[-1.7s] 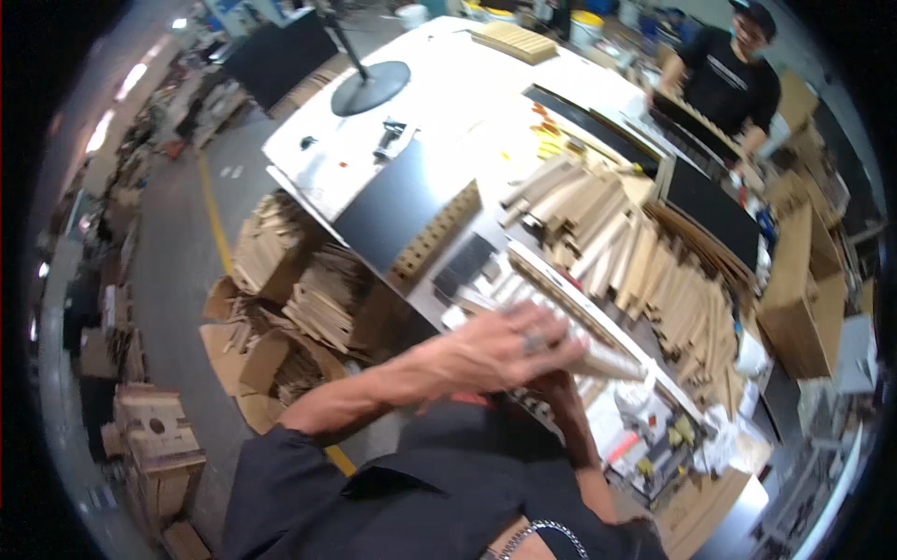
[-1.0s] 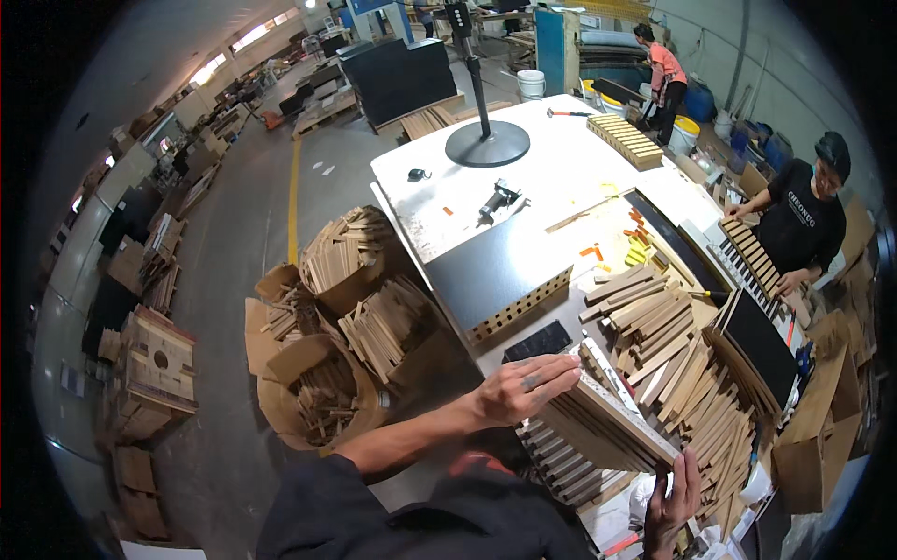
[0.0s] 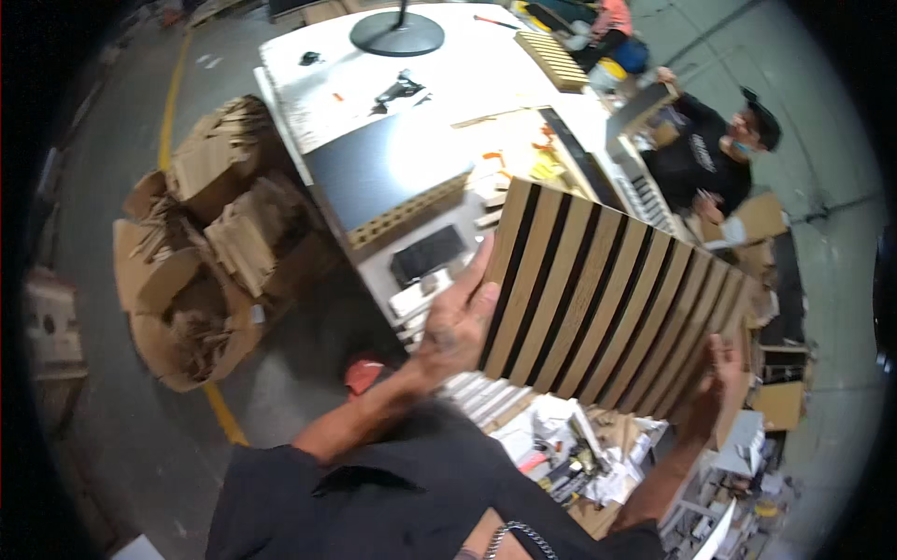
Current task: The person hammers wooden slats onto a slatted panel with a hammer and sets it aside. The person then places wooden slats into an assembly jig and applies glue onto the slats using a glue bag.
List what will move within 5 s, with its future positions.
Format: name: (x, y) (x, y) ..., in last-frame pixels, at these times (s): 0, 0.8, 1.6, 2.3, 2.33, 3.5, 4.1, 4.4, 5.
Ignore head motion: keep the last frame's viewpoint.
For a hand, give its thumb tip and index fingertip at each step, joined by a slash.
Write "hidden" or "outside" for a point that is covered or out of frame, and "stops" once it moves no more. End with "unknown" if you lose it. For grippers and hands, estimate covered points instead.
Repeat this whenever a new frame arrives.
slatted wooden panel with black backing: (610, 301) (426, 150) (390, 175) (391, 166) stops
bundle of wooden slats: hidden hidden hidden hidden hidden (629, 396) (613, 349) (607, 354) (604, 344)
left hand: (488, 288)/(476, 244) (328, 152)/(333, 155) (330, 200)/(336, 209) (461, 261)/(455, 270) (463, 276)/(455, 283) (457, 274)/(438, 295) (437, 271)/(415, 299) (427, 272)/(406, 300) (420, 283)/(402, 310)
right hand: (705, 334)/(712, 315) (539, 133)/(539, 134) (435, 144)/(444, 139) (514, 412)/(511, 408) (518, 405)/(514, 400) (613, 388)/(617, 393) (592, 347)/(615, 364) (588, 350)/(601, 361) (585, 336)/(613, 359)

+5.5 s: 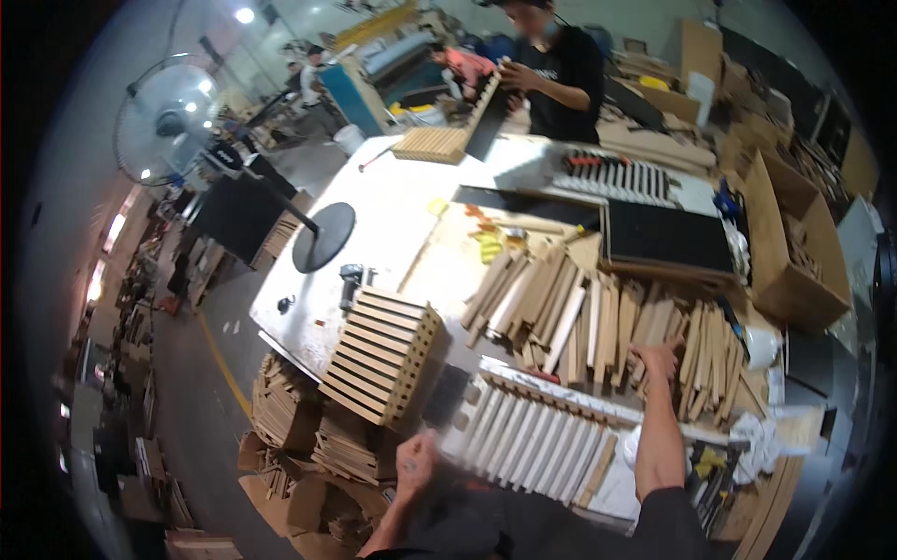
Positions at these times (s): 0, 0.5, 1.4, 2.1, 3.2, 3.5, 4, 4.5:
bundle of wooden slats: (653, 333) (658, 335) (657, 360) (421, 422) (451, 450) (461, 447) (439, 430) (456, 455)
wooden slat: hidden hidden hidden (451, 429) (474, 424) (476, 422) (468, 413) (458, 401)
wooden slat: hidden hidden hidden hidden hidden hidden (436, 453) (473, 437)
left hand: (428, 433)/(432, 455) (429, 421)/(434, 443) (498, 396)/(500, 404) (437, 429)/(449, 429) (447, 463)/(466, 434) (454, 461)/(471, 430) (450, 442)/(460, 432) (446, 469)/(463, 446)
right hand: (632, 350)/(684, 341) (634, 350)/(683, 338) (643, 374)/(639, 368) (425, 463)/(434, 468) (473, 469)/(461, 467) (460, 469)/(455, 475) (448, 471)/(449, 469) (469, 475)/(468, 477)

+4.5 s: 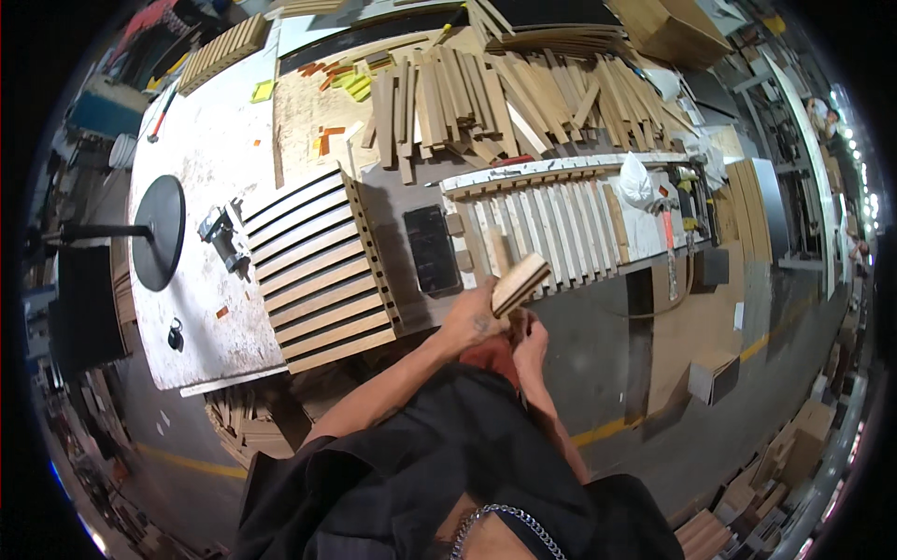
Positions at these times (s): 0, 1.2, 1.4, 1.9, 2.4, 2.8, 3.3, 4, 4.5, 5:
bundle of wooden slats: (505, 297) (515, 252) (485, 266) (502, 294) (509, 265) (530, 225) (490, 271) (509, 283) (529, 243) (546, 207)
wooden slat: (502, 266) (497, 237) (494, 236) (485, 233) stops
wooden slat: hidden hidden (499, 282) (505, 260) (505, 249) (505, 240) (504, 229) (490, 229) hidden hidden
left hand: (507, 319)/(497, 284) (514, 275)/(504, 247) (508, 273)/(512, 253) (505, 314)/(500, 280) (528, 276)/(522, 263) (543, 263)/(528, 234) (492, 294)/(485, 270) (510, 298)/(515, 271) (546, 280)/(542, 264) (551, 240)/(540, 234)
right hand: (517, 312)/(513, 317) (516, 306)/(515, 311) (515, 313)/(507, 315) (527, 313)/(527, 319) (519, 276)/(520, 272) (543, 290)/(551, 266) (534, 301)/(536, 298) (533, 298)/(528, 292) (542, 250)/(535, 260) (554, 273)/(550, 299)

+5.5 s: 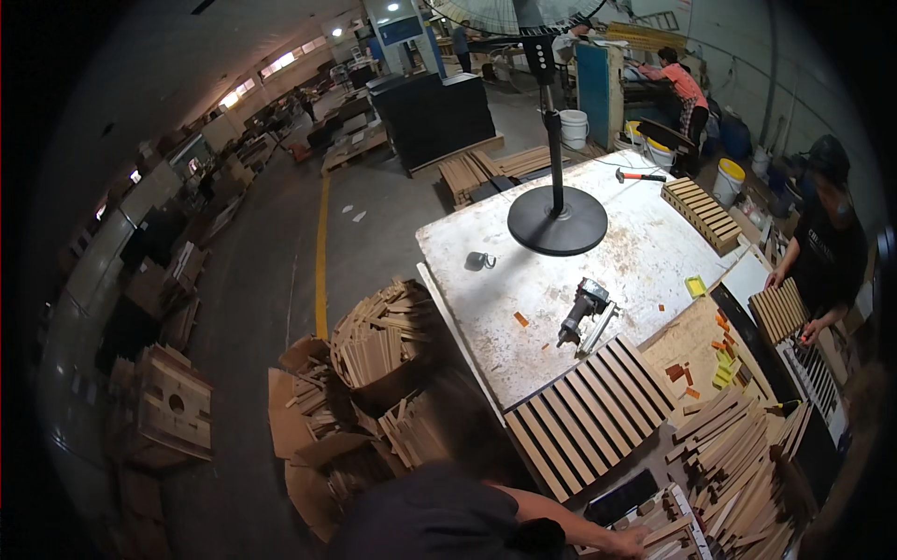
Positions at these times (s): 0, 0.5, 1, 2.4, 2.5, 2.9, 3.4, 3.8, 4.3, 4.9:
bundle of wooden slats: (652, 536) (656, 546) outside (628, 556) (629, 551) outside outside outside outside (666, 554)
left hand: outside/(653, 545) outside/(656, 545) outside outside outside outside outside outside outside outside/(679, 550)

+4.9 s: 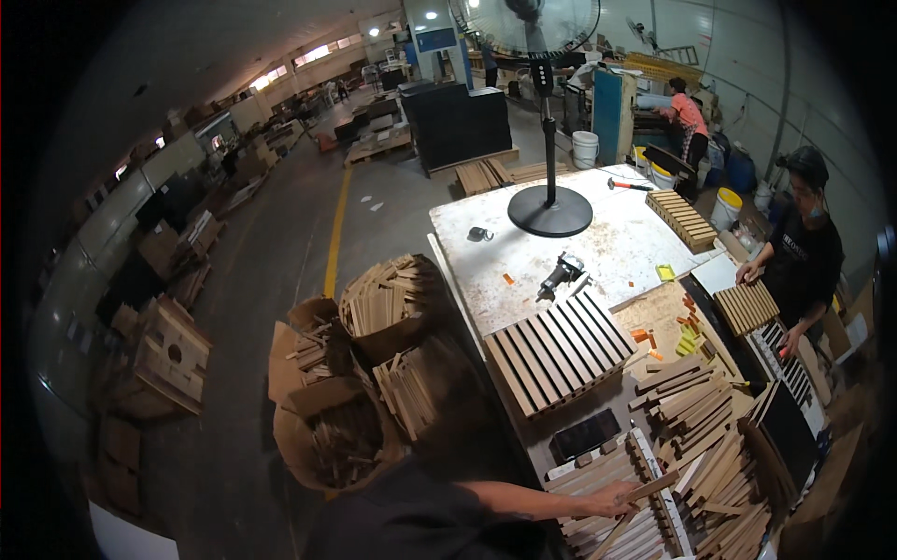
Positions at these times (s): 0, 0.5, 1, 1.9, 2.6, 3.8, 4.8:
bundle of wooden slats: (631, 496) (633, 495) (595, 526) (579, 545) (578, 534) (616, 517) (573, 536)
left hand: (639, 511)/(644, 495) (639, 508)/(650, 493) (589, 523)/(595, 521) (572, 542)/(589, 544) (573, 536)/(585, 533) (625, 532)/(626, 533) (572, 539)/(604, 544)
right hand: outside outside outside/(555, 557) outside (557, 557)/(548, 558) (586, 547)/(578, 545) outside

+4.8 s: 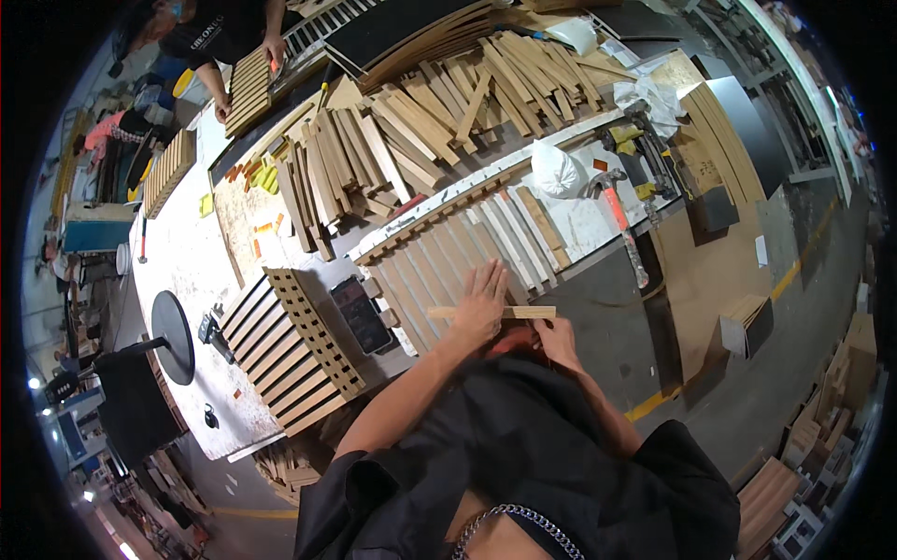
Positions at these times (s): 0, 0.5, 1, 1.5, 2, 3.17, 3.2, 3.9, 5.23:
bundle of wooden slats: (492, 312) (487, 311) (478, 254) hidden hidden hidden hidden hidden hidden
wooden slat: hidden hidden hidden (530, 262) (514, 266) (512, 244) stops
pair of wooden slats: hidden hidden hidden hidden hidden (354, 142) (353, 142) (372, 150) (563, 289)
left hand: (496, 311)/(503, 272) (495, 304)/(501, 269) (507, 257)/(506, 234) (521, 269)/(510, 252) (518, 282)/(508, 248) (380, 160)/(370, 159) (379, 160)/(369, 159) (392, 170)/(388, 173) (523, 278)/(525, 265)
right hand: (535, 321)/(532, 324) (533, 316)/(530, 320) (528, 302)/(526, 303) (548, 309)/(550, 318) (537, 310)/(543, 321) (550, 290)/(543, 308) (549, 289)/(543, 306) (513, 292)/(525, 299) (550, 289)/(548, 296)

